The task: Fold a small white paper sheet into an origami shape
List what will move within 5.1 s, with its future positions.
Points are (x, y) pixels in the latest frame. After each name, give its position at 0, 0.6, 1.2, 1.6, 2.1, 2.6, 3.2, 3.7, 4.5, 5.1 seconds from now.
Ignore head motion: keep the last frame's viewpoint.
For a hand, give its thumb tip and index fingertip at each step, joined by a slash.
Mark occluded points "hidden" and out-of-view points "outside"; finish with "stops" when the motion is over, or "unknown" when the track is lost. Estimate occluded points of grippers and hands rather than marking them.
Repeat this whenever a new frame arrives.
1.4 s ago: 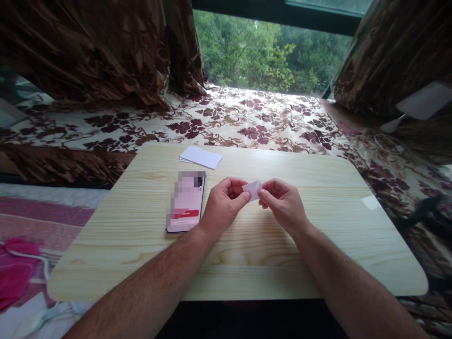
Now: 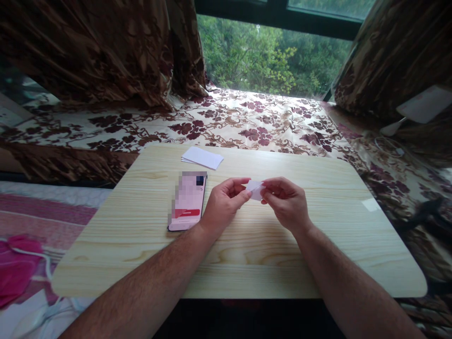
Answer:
small folded white paper: (255, 190) (253, 191) (249, 200) (249, 203) (251, 205) (253, 207) stops
left hand: (253, 192)/(251, 181) (250, 188)/(251, 180) (249, 191)/(247, 200) (249, 193)/(248, 201) (251, 196)/(249, 204) (253, 200)/(252, 204) (253, 202)/(252, 207) (254, 204)/(252, 209) stops
right hand: (261, 192)/(263, 186) (259, 194)/(263, 190) (257, 201)/(255, 194) (257, 203)/(254, 199) (257, 201)/(256, 201) (257, 201)/(258, 202) (258, 199)/(260, 200) (259, 201)/(258, 202) (257, 200)/(258, 203) (257, 199)/(258, 197)

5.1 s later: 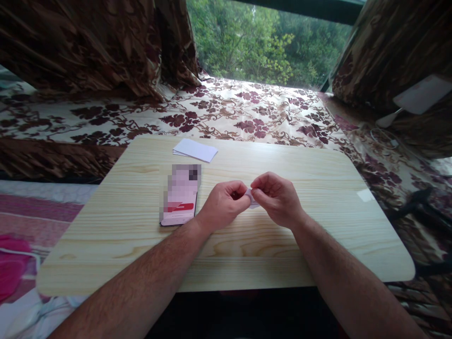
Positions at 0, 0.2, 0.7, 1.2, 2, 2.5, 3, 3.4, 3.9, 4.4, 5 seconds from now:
left hand: (250, 197)/(247, 204) (250, 195)/(246, 201) (247, 187)/(243, 192) (249, 187)/(245, 190) (253, 192)/(250, 187) (253, 191)/(248, 188) (253, 191)/(248, 188) (253, 191)/(248, 189) stops

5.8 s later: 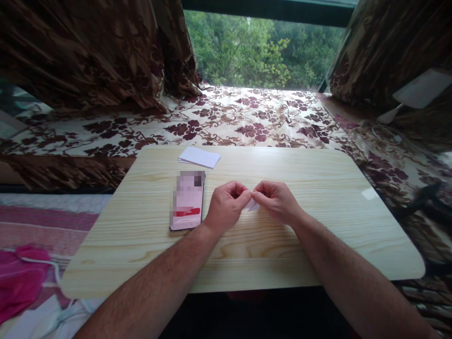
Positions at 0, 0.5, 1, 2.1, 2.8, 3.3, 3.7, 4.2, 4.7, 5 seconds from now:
small folded white paper: (251, 202) (262, 199) (266, 184) (263, 176) (264, 177) (263, 176) (261, 172) (262, 174) (260, 167) (259, 165)
left hand: (253, 193)/(248, 198) (258, 191)/(257, 197) (262, 175)/(260, 181) (259, 172)/(257, 179) (261, 175)/(258, 180) (261, 173)/(258, 178) (259, 170)/(256, 173) (264, 173)/(260, 179) (262, 173)/(256, 177) (261, 172)/(255, 179)
right hand: (253, 195)/(256, 201) (262, 192)/(262, 195) (263, 176)/(265, 178) (262, 177)/(263, 181) (261, 178)/(262, 182) (260, 177)/(264, 182) (264, 170)/(265, 176) (263, 172)/(268, 179) (274, 162)/(273, 164) (267, 167)/(270, 170)

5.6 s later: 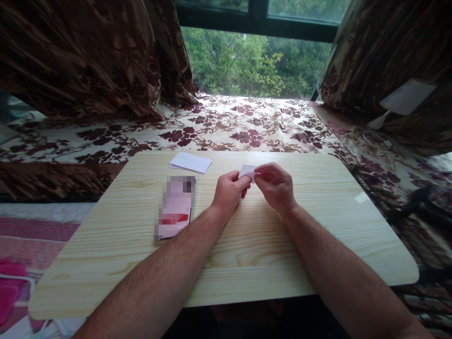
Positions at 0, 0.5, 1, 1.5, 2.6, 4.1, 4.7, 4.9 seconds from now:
right hand: (255, 177)/(255, 174) (253, 179)/(250, 181) (251, 181)/(248, 181) (252, 176)/(255, 175) (253, 175)/(256, 176) (253, 177)/(256, 179) stops

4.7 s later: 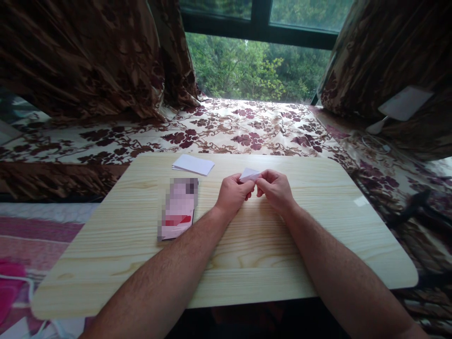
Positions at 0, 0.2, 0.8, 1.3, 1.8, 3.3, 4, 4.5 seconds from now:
left hand: (254, 185)/(252, 187) (254, 184)/(251, 187) (256, 186)/(253, 188) (260, 185)/(255, 190) (259, 185)/(258, 190) stops

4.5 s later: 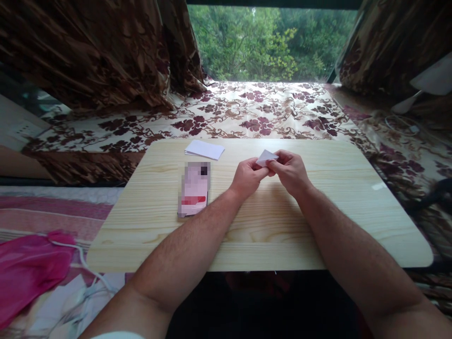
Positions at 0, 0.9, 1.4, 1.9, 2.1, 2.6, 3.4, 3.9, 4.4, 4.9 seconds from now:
small folded white paper: (266, 158) (262, 161) (262, 162) (261, 162) (260, 161) (260, 165) (258, 166) (260, 170) (263, 169) (265, 169)
left hand: (273, 169)/(272, 172) (264, 156)/(261, 164) (264, 157)/(261, 166) (264, 158)/(261, 168) (263, 158)/(260, 168) (263, 156)/(260, 163) (259, 156)/(257, 165) (261, 164)/(259, 168) (263, 166)/(262, 170) (264, 168)/(262, 172)

